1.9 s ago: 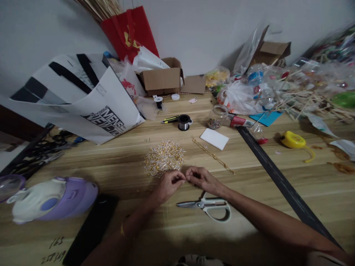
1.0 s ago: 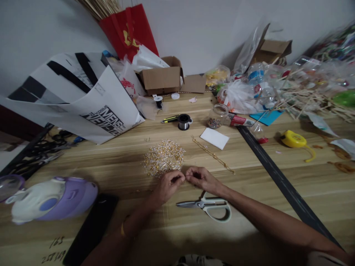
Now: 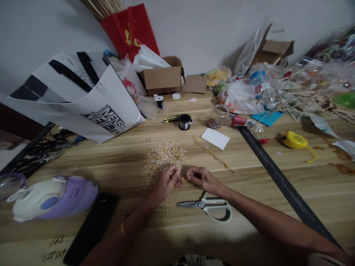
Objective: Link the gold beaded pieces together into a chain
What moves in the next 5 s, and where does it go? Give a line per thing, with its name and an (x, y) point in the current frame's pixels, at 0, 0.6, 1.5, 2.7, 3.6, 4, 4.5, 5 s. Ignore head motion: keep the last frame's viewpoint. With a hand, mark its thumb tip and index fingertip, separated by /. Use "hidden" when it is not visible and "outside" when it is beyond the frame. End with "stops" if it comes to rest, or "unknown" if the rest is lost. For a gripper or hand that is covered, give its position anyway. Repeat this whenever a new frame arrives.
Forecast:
left hand: (181, 171)/(179, 177) (180, 170)/(178, 174) (183, 174)/(183, 179) (188, 178)/(186, 178) (189, 181)/(185, 182) (190, 182)/(185, 180) (190, 185)/(184, 184) (188, 182)/(184, 180)

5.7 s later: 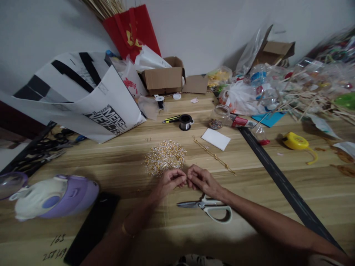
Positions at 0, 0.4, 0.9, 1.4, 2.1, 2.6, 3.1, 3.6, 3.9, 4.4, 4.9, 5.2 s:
right hand: (189, 176)/(190, 180) (188, 178)/(189, 182) (188, 178)/(189, 182) (187, 177)/(187, 178) (189, 175)/(191, 178) (188, 178)/(190, 181) (188, 180)/(189, 182) (188, 180)/(189, 182) (188, 178)/(191, 181) (187, 180)/(189, 182) (194, 174)/(191, 170) (190, 178)/(186, 176)

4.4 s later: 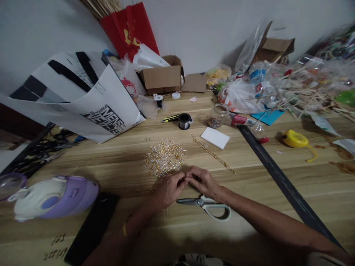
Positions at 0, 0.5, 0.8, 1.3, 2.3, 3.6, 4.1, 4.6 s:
left hand: (186, 181)/(185, 186) (186, 177)/(183, 182) (186, 178)/(183, 182) (186, 178)/(183, 181) (188, 181)/(184, 183) (186, 178)/(182, 179) (183, 183)/(182, 183) (185, 182)/(184, 183)
right hand: (186, 180)/(188, 181) (193, 173)/(190, 169) (189, 177)/(185, 176) (189, 176)/(187, 178) (187, 178)/(186, 181) stops

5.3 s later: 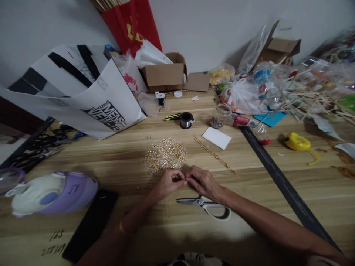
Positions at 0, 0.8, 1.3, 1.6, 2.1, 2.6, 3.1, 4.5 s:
left hand: (187, 183)/(184, 183) (185, 181)/(182, 188) (187, 179)/(184, 187) (187, 177)/(187, 184) (187, 176)/(185, 183) (189, 177)/(186, 184) (188, 176)/(185, 182) (185, 178)/(186, 180)

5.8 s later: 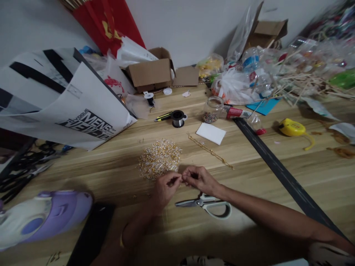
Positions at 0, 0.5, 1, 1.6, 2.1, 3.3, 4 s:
left hand: (180, 179)/(183, 180) (180, 178)/(182, 180) (181, 177)/(183, 180) (179, 173)/(178, 178) (176, 170)/(173, 174) (181, 176)/(179, 181) (184, 188)/(181, 185)
right hand: (181, 177)/(185, 182) (181, 177)/(183, 180) (184, 177)/(185, 180) (187, 181)/(186, 182) (188, 185)/(187, 187) (182, 184)/(187, 185) (183, 182)/(187, 184)

